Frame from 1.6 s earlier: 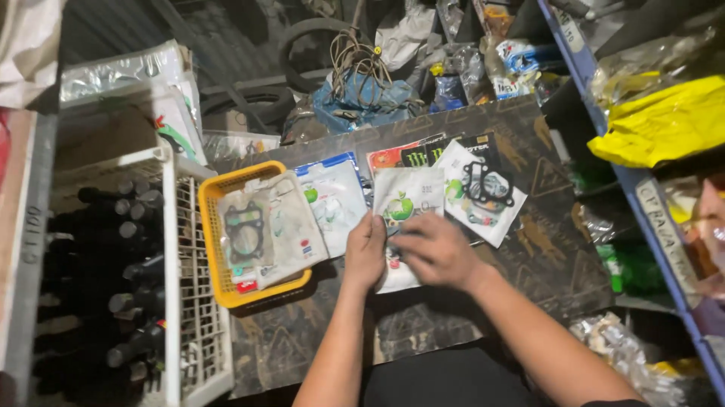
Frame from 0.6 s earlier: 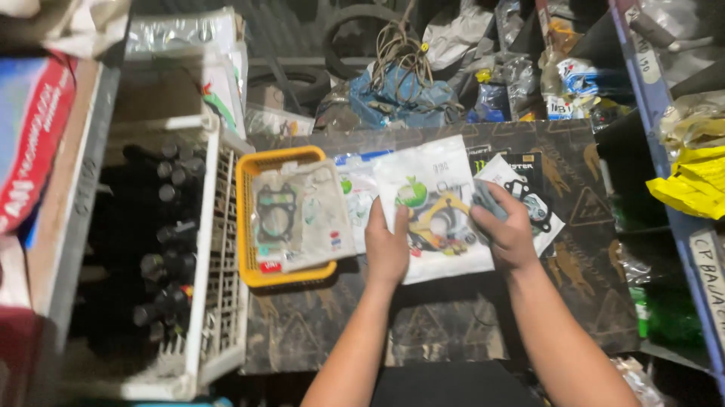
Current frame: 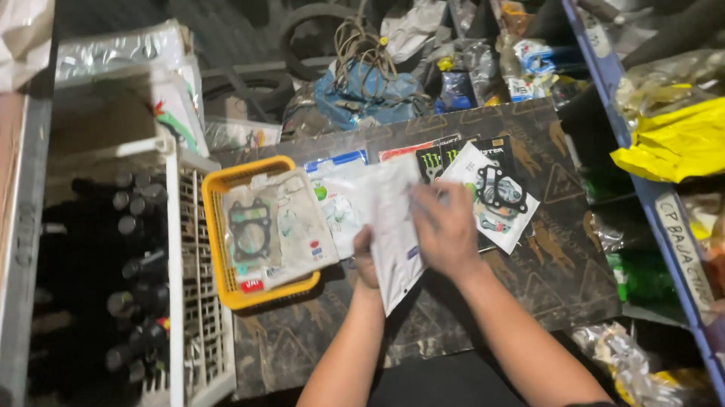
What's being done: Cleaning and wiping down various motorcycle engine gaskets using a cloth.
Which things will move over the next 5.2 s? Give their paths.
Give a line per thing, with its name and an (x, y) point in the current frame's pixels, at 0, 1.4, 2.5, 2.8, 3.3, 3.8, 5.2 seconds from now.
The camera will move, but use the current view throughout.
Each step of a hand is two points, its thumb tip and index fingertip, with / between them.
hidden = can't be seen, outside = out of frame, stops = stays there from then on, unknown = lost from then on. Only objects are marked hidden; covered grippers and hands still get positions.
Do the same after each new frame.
grey-blue cloth: (428, 199) (373, 215) (459, 235) (436, 267) (436, 185) (435, 242) (420, 213)
white packet with yellow gasket: (391, 230) (386, 218) (416, 216) (402, 217) (411, 236) (431, 222) (266, 215)
left hand: (359, 224)/(402, 203) (358, 215)/(393, 195) (397, 212)/(441, 178) (372, 206)/(424, 178) (374, 217)/(416, 205) (400, 218)/(443, 205) (441, 222)/(409, 189)
right hand: (412, 208)/(409, 191) (373, 229)/(372, 197) (473, 236)/(456, 227) (443, 272)/(426, 264) (437, 205)/(442, 174) (446, 268)/(436, 255) (405, 212)/(410, 198)

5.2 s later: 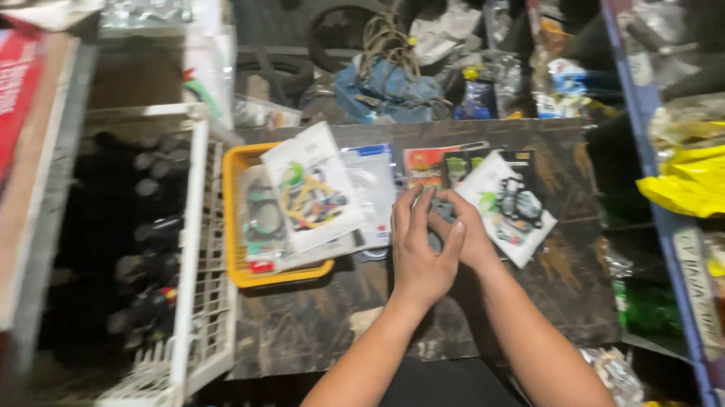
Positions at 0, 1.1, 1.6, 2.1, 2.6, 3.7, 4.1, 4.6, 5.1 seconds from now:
grey-blue cloth: (438, 215) (325, 208) (408, 211) (516, 228) (494, 240) (443, 244) (474, 225) (441, 225) (466, 213)
black cylinder head gasket: (522, 205) (522, 205) (522, 205) (517, 199) (472, 211) (422, 227) (444, 222) (422, 251) (436, 237)
left hand: (463, 225)/(435, 189) (329, 218)/(299, 199) (416, 220)/(395, 191) (512, 233)/(477, 216) (486, 229)/(456, 210) (398, 209)/(434, 189) (435, 205)/(460, 182) (400, 203)/(437, 195) (406, 202)/(445, 191)
right hand: (421, 213)/(427, 199) (325, 218)/(330, 199) (395, 220)/(402, 203) (504, 224)/(517, 210) (478, 242)/(484, 215) (447, 255)/(437, 237) (473, 246)/(474, 213) (433, 248)/(441, 222) (461, 234)/(467, 204)

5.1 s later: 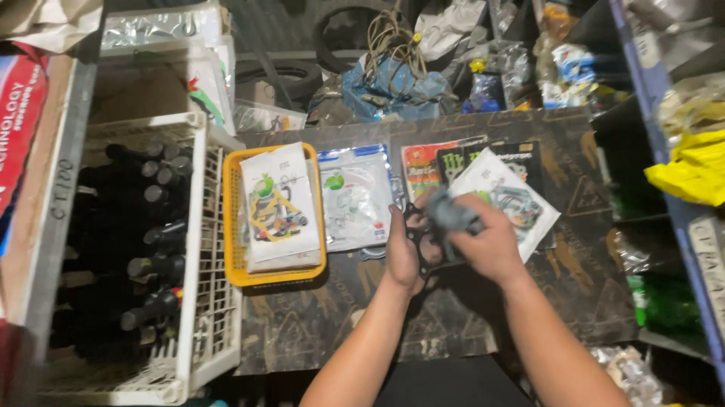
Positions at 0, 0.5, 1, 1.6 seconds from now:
grey-blue cloth: (451, 215) (467, 206) (433, 252) (495, 217)
black cylinder head gasket: (427, 240) (444, 238) (415, 241) (466, 249)
left hand: (389, 205)/(430, 193) (413, 207)/(450, 189) (390, 208)/(432, 189) (444, 218)/(480, 201)
right hand: (447, 235)/(452, 206) (457, 226)/(468, 194) (417, 269)/(420, 248) (491, 240)/(505, 207)

